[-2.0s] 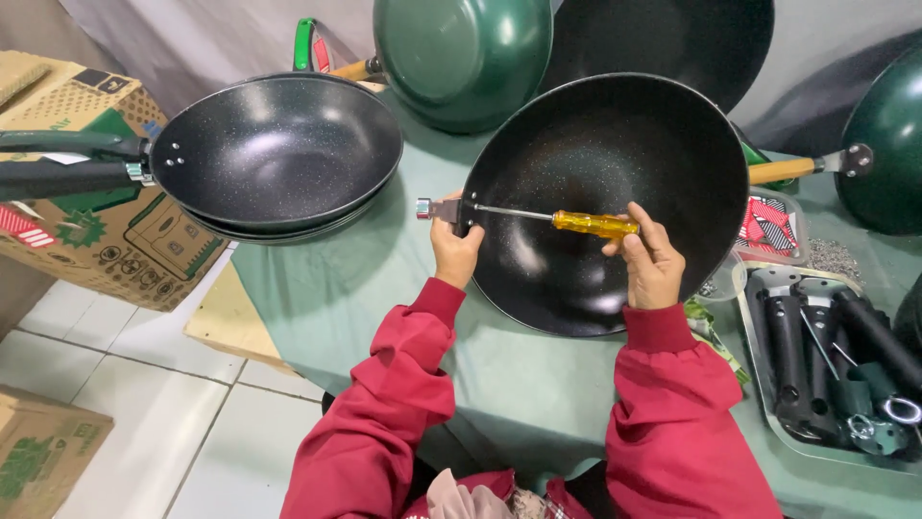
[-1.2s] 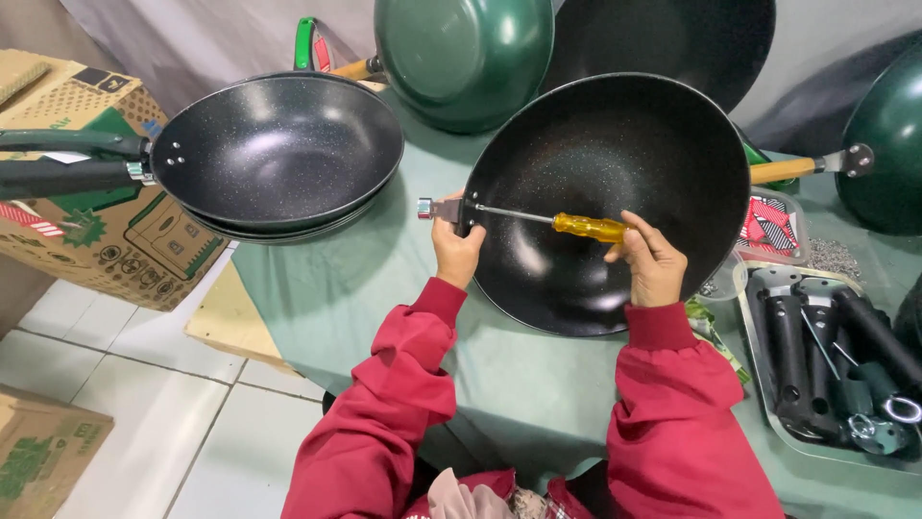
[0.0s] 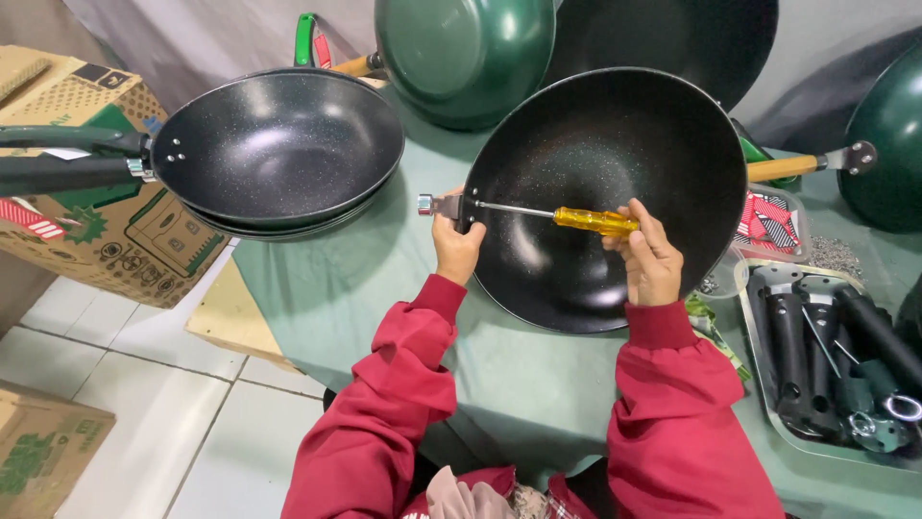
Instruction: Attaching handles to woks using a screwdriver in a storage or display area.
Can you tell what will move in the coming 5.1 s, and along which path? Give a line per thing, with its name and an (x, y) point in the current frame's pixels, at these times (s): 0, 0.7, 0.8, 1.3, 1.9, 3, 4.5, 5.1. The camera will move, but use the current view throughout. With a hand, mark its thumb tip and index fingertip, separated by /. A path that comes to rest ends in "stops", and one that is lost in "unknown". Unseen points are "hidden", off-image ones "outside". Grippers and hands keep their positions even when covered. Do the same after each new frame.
left hand: (477, 222)/(464, 191) (480, 223)/(469, 192) (480, 223)/(469, 192) (479, 223)/(467, 192) (494, 214)/(467, 189) (454, 205)/(466, 192) stops

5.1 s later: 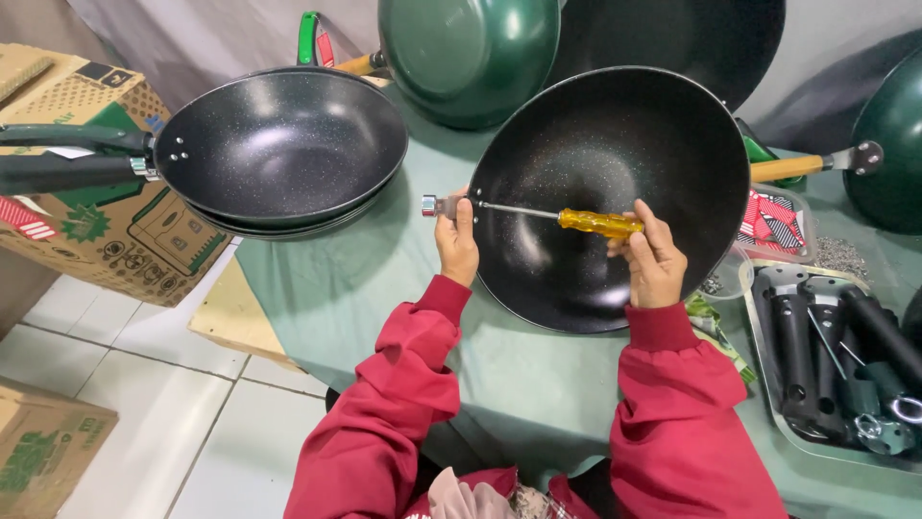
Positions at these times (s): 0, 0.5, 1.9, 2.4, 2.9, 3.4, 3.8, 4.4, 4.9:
right hand: (635, 234)/(641, 205) (638, 229)/(632, 216) (646, 232)/(645, 205) (642, 228)/(638, 210) (651, 231)/(654, 210) (649, 231)/(654, 208) (647, 228)/(649, 210) (654, 228)/(645, 209) (643, 228)/(643, 211)

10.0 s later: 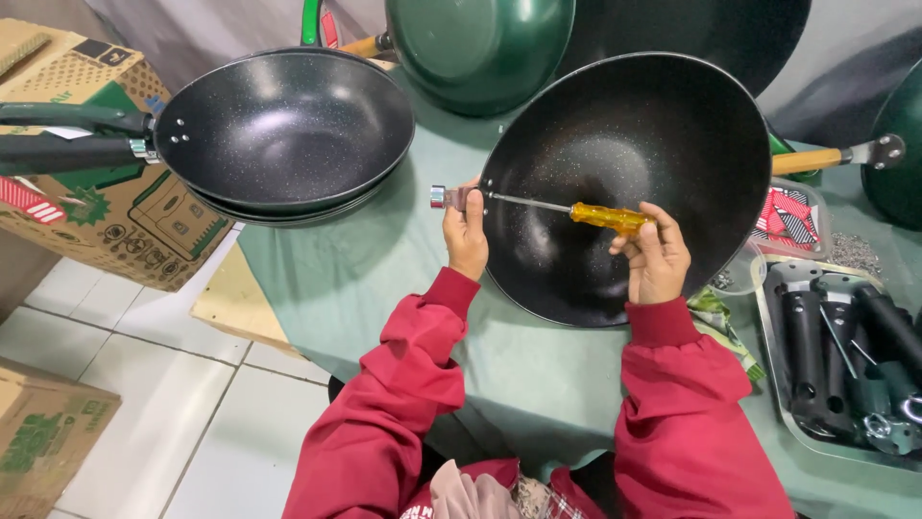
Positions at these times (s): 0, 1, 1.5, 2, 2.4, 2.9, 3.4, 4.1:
right hand: (648, 225)/(648, 204) (650, 229)/(643, 215) (646, 229)/(640, 208) (641, 228)/(640, 210) (645, 234)/(650, 199) (639, 238)/(643, 204) (632, 240)/(641, 208) (639, 234)/(639, 215)

